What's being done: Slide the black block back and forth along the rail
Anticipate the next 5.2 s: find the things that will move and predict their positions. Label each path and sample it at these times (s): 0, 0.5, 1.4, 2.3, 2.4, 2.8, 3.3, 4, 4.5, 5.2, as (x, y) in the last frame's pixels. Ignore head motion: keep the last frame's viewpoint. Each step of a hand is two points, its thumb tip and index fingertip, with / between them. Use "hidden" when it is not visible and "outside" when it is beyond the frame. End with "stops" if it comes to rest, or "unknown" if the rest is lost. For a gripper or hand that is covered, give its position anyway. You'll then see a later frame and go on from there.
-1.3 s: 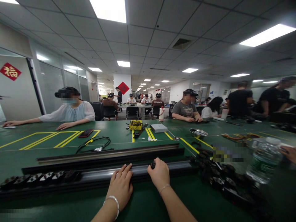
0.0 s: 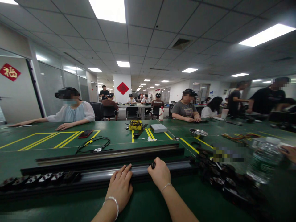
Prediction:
small black slider block: (154, 165) (154, 164) (154, 165) (155, 165) (155, 165) (156, 165) (156, 165) (160, 164) stops
right hand: (152, 166)/(154, 165) (153, 166)/(154, 165) (153, 166)/(155, 165) (154, 165)/(155, 164) (154, 165)/(155, 165) (154, 165)/(155, 164) (155, 165)/(155, 164) (159, 165)/(160, 164) stops

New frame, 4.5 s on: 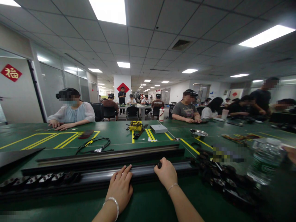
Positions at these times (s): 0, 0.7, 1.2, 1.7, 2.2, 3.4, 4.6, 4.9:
left hand: (127, 185)/(134, 174) (132, 185)/(135, 171) (151, 181)/(152, 165) (151, 182)/(153, 170) (151, 182)/(153, 174) stops

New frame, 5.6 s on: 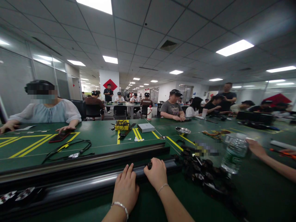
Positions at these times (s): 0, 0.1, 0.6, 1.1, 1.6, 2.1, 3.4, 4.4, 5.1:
small black slider block: (150, 165) (150, 165) (150, 165) (151, 164) (151, 165) (152, 164) (154, 164) stops

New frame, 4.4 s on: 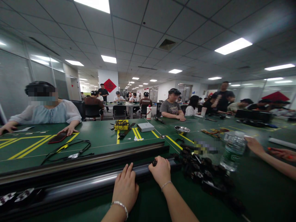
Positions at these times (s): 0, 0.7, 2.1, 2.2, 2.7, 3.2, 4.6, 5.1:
small black slider block: (155, 162) (155, 162) (157, 162) (157, 162) (158, 162) (159, 162) (161, 161) (162, 161)
right hand: (154, 164)/(154, 162) (154, 164)/(154, 162) (156, 163)/(156, 162) (156, 163)/(156, 162) (157, 163)/(157, 161) (158, 163)/(158, 161) (159, 163)/(160, 159) (160, 163)/(161, 160)

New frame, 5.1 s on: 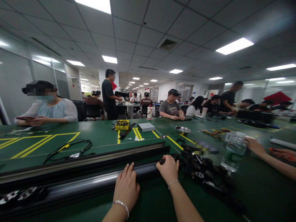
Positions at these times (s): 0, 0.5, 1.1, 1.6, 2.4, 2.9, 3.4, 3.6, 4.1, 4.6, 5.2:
small black slider block: (162, 161) (163, 161) (164, 160) (165, 160) (167, 160) (169, 159) (170, 158) (171, 158) (173, 158) (175, 157) (177, 157)
left hand: (134, 183)/(137, 175) (134, 183)/(137, 174) (134, 183)/(137, 175) (134, 183)/(136, 174) (134, 183)/(137, 175) (134, 183)/(137, 175) (134, 183)/(136, 175) (134, 183)/(137, 173) (134, 184)/(141, 170) stops
right hand: (160, 163)/(162, 160) (161, 163)/(162, 161) (162, 162)/(162, 160) (163, 162)/(163, 158) (166, 162)/(165, 157) (168, 161)/(169, 154) (170, 161)/(171, 155) (171, 161)/(172, 154) (172, 160)/(174, 154) (174, 160)/(175, 154) (176, 159)/(178, 153)

